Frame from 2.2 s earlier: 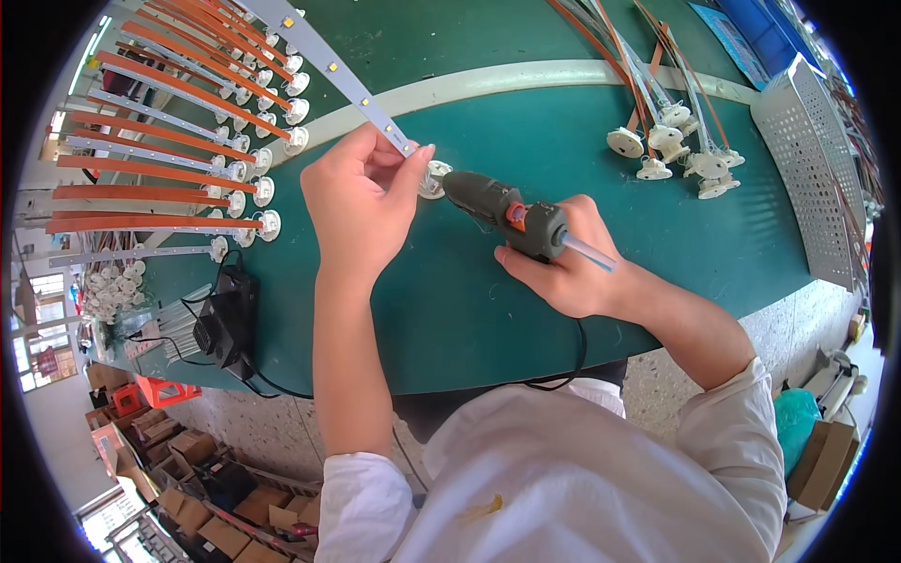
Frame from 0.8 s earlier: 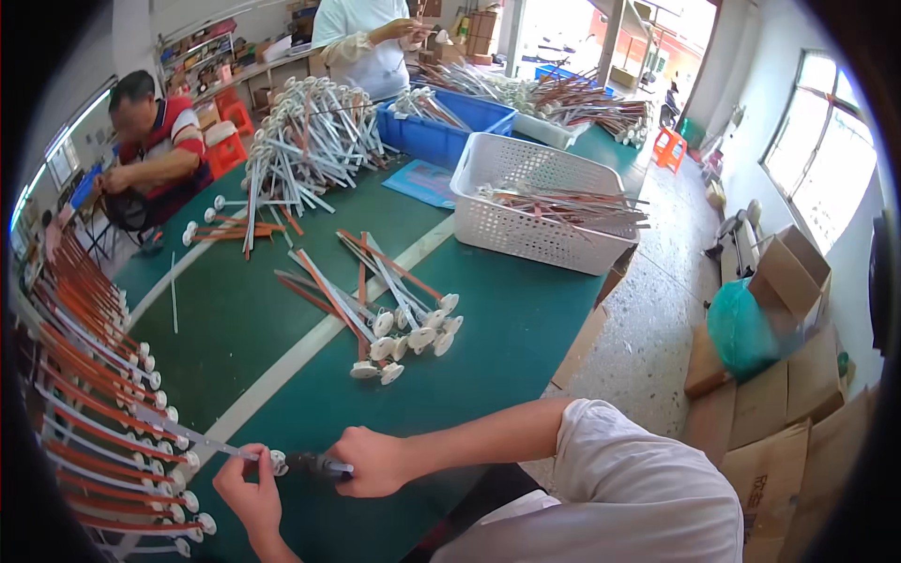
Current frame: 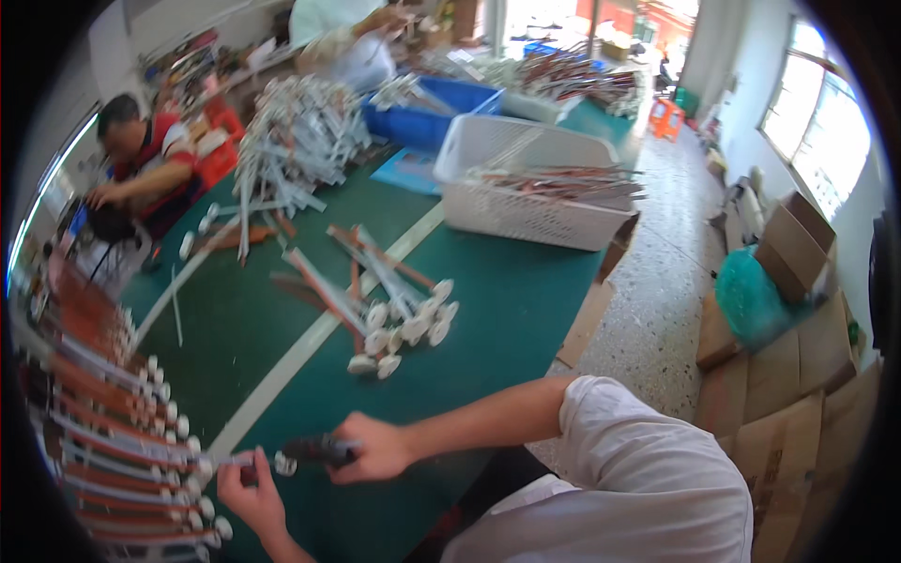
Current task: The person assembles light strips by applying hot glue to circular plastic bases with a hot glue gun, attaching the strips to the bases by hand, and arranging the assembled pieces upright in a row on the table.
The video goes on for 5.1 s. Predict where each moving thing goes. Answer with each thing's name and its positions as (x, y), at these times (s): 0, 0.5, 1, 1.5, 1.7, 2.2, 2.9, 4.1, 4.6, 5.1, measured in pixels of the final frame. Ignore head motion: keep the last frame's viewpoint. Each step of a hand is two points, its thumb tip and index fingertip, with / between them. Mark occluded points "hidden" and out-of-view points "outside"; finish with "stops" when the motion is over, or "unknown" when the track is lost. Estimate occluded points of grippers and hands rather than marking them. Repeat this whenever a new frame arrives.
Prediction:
dark gray hot glue gun: (321, 450) (333, 395) (325, 407) (329, 409) (329, 406) (342, 396) (349, 393) (432, 379) (439, 364) (348, 293)
orange-backed LED strip with round white base: (169, 455) (173, 449) (135, 463) (138, 467) (138, 471) (146, 471) stops
orange-backed LED strip with round white base: hidden hidden hidden hidden hidden hidden hidden (359, 288) (351, 315) (323, 387)
left hand: (261, 451)/(258, 456) (249, 439)/(246, 439) (191, 470)/(189, 469) (200, 473)/(202, 478) (202, 476)/(199, 481) (261, 446)/(266, 456) (282, 403)/(286, 426) (396, 299)/(379, 317) (368, 324)/(369, 333) (328, 411)/(329, 419)
right hand: (341, 475)/(343, 466) (343, 424)/(345, 411) (344, 431)/(351, 417) (345, 431)/(346, 416) (346, 431)/(346, 415) (350, 424)/(350, 410) (362, 424)/(356, 409) (410, 414)/(390, 392) (424, 402)/(403, 378) (343, 329)/(328, 319)

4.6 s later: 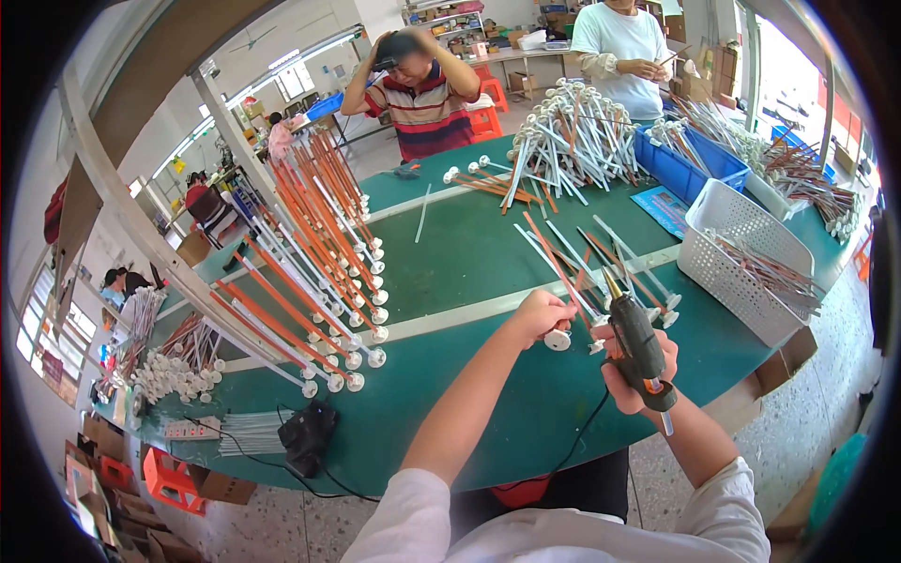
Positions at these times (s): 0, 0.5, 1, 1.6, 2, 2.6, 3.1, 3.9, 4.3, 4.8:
dark gray hot glue gun: (636, 343) (588, 273) (587, 280) (516, 355) (509, 380) stops
orange-backed LED strip with round white base: (569, 296) (524, 332) (523, 318) (379, 324) (401, 302) (410, 310) (410, 311) (425, 313) (425, 310) (421, 293)
left hand: (578, 309)/(574, 317) (517, 351)/(512, 358) (506, 356)/(503, 363) (450, 348)/(446, 348) (458, 350)/(454, 353) (461, 352)/(455, 355) stops
right hand: (609, 367)/(610, 340) (571, 296)/(564, 283) (576, 298)/(570, 288) (514, 380)/(524, 378) (514, 403)/(518, 397) (513, 401)/(522, 398) (516, 403)/(526, 399) (515, 403)/(528, 399) (517, 403)/(529, 400) (517, 404)/(522, 393)

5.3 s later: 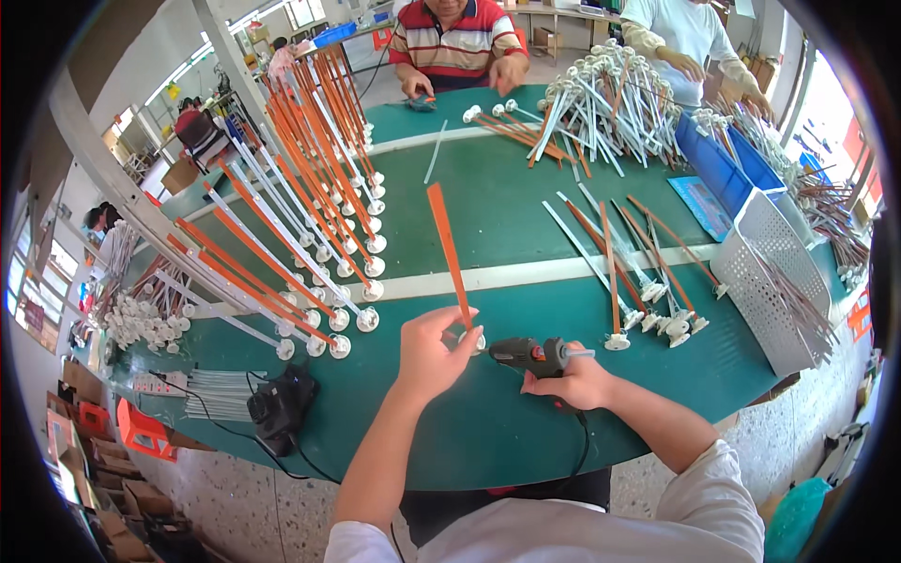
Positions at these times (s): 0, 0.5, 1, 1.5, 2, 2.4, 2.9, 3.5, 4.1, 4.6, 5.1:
dark gray hot glue gun: (531, 356) (534, 353) (535, 356) (533, 372) (530, 368) (528, 370) (526, 370) (527, 369) (554, 334) (541, 341) (551, 331)
orange-backed LED strip with round white base: (453, 265) (455, 280) (424, 258) (459, 292) (459, 297) (458, 296) (458, 293) (454, 290) (334, 271) (290, 287) (289, 301)
left hand: (480, 326)/(476, 315) (474, 338)/(482, 323) (471, 322)/(465, 319) (479, 323)/(471, 323) (478, 322)/(471, 322) (478, 322)/(471, 322) (479, 320)/(472, 321) (477, 321)/(470, 321) (403, 314)/(397, 308) (352, 325)/(346, 328) (354, 348)/(329, 338)
right hand: (532, 389)/(536, 374) (534, 386)/(536, 369) (537, 385)/(541, 377) (535, 396)/(538, 391) (531, 393)/(538, 388) (528, 395)/(540, 390) (528, 393)/(540, 390) (529, 395)/(541, 390) (569, 355)/(539, 337) (551, 370)/(526, 348) (549, 366)/(531, 345)

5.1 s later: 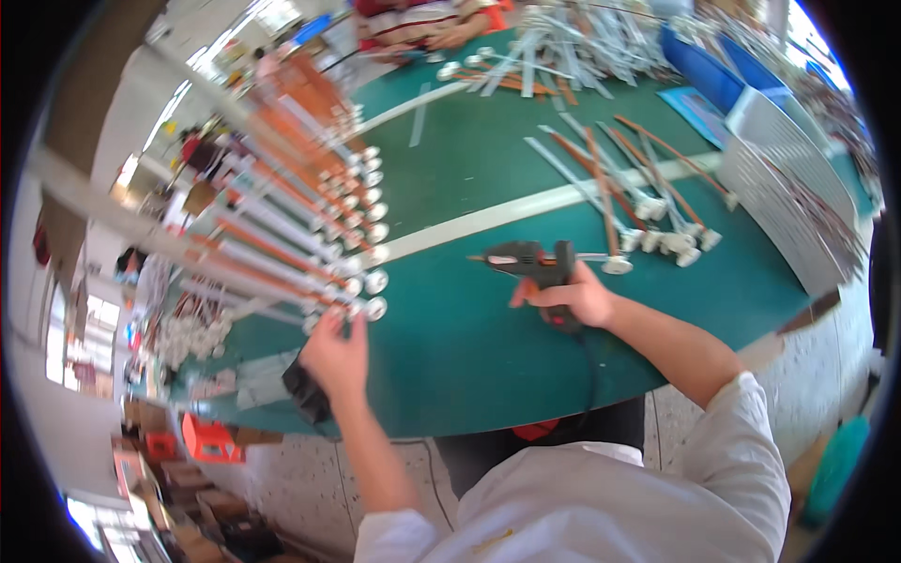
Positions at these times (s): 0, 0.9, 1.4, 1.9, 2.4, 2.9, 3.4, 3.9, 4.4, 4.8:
dark gray hot glue gun: (535, 265) (620, 291) (554, 207) (533, 259) (528, 317) (518, 330) stops
orange-backed LED strip with round white base: (604, 197) (583, 188) (371, 179) (327, 253) (383, 239) (396, 240) (393, 250) (395, 242) stops
left hand: (361, 317)/(339, 313) (590, 221)/(579, 220) (445, 245)/(444, 249) (418, 287)/(418, 291) (445, 277)/(435, 263) (458, 277)/(454, 271) stops
right hand: (539, 301)/(519, 282) (611, 338)/(611, 307) (550, 253)/(543, 242) (532, 297)/(525, 284) (549, 335)/(557, 323) (537, 349)/(547, 333) (533, 355)/(544, 337) stops

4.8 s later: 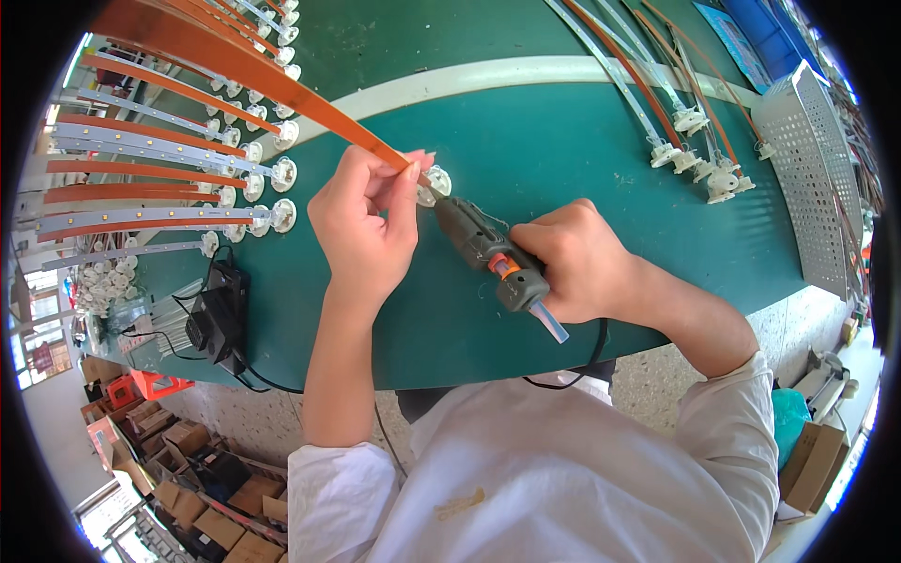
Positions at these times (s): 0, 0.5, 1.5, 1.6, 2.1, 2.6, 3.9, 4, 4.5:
dark gray hot glue gun: (491, 253) (494, 246) (520, 205) (523, 200) (535, 194) (522, 221) (506, 228) stops
orange-backed LED strip with round white base: (313, 107) (319, 66) (322, 68) (317, 75) (361, 101) (384, 112) (385, 104) (386, 106) (381, 97)
left hand: (411, 162)/(408, 164) (418, 158)/(414, 159) (414, 175)/(418, 160) (409, 171)/(409, 158) (418, 170)/(415, 166) (428, 159)/(415, 161) stops
right hand: (522, 288)/(544, 265) (520, 281)/(544, 260) (539, 256)/(537, 241) (540, 255)/(538, 242) (550, 252)/(533, 241) (545, 262)/(542, 247) (531, 263)/(542, 254) (532, 264)/(543, 255) (534, 264)/(550, 257)

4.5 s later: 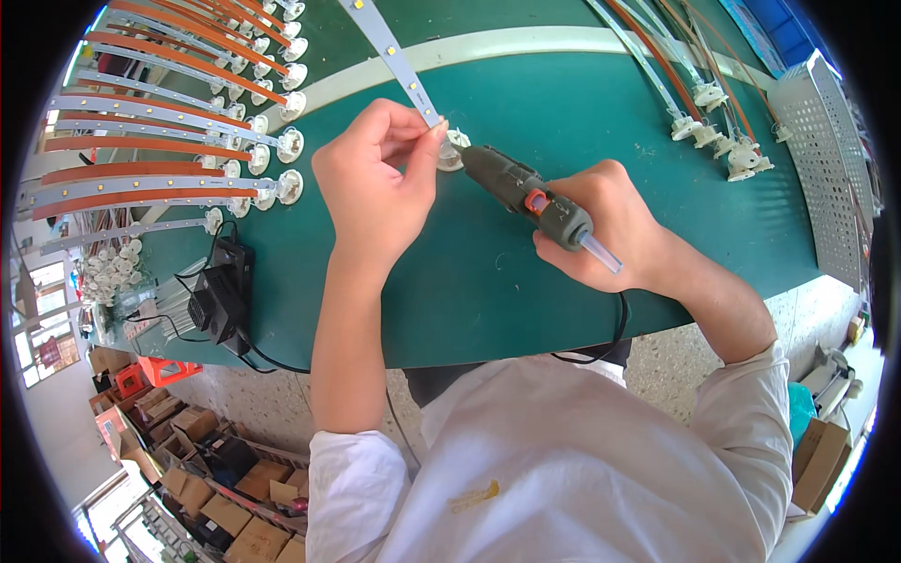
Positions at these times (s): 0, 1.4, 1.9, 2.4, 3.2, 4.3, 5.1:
dark gray hot glue gun: (528, 196) (567, 105) (572, 138) (569, 137) (558, 107) (547, 117) (572, 116)
orange-backed LED strip with round white base: (393, 56) hidden outside outside outside stops
left hand: (441, 127)/(429, 128) outside outside outside unknown
right hand: (554, 235)/(570, 227) (561, 144)/(559, 141) (573, 183)/(577, 178) (574, 185)/(576, 177) (557, 144)/(555, 147) (548, 169)/(537, 133) (568, 158)/(562, 142)

